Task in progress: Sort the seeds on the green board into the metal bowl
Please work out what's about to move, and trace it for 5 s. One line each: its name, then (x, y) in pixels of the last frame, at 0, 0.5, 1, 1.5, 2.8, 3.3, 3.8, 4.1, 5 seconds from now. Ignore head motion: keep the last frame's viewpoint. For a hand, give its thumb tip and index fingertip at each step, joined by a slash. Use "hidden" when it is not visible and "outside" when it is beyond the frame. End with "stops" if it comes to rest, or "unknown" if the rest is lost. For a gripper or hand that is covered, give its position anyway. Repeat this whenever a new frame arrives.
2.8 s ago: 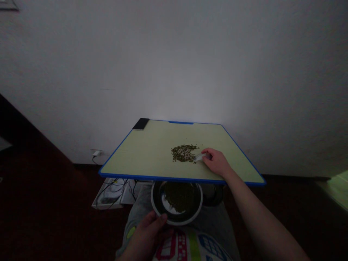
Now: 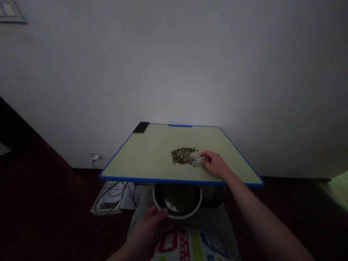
clear plastic scraper: (199, 159) (198, 160) (199, 157) (198, 161) (198, 159) (197, 158) (196, 158) (195, 158) (189, 167)
small cluster of green seeds: hidden hidden (192, 165) (192, 165) (192, 165) (192, 165) (192, 165) (192, 165) (189, 174)
right hand: (203, 160)/(200, 157) (202, 159)/(200, 155) (201, 158)/(199, 155) (202, 160)/(199, 157) (201, 160)/(198, 156) (199, 160)/(197, 156) (199, 160)/(196, 156) (198, 160)/(195, 156) (191, 166)/(190, 164)

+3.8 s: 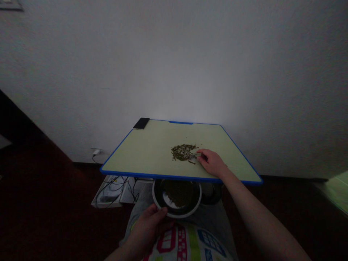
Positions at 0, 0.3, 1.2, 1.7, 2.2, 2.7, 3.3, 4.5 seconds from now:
clear plastic scraper: (196, 155) (195, 155) (188, 164) (184, 168) (182, 172) (193, 168) (195, 158) (195, 158)
small cluster of green seeds: (192, 162) (192, 162) (188, 171) (183, 175) hidden hidden hidden hidden
right hand: (198, 157)/(196, 153) (198, 157)/(195, 153) (191, 163)/(190, 162) (187, 167)/(187, 165) (185, 173)/(182, 170) (197, 167)/(195, 164) (196, 159)/(195, 158) (198, 160)/(197, 158)

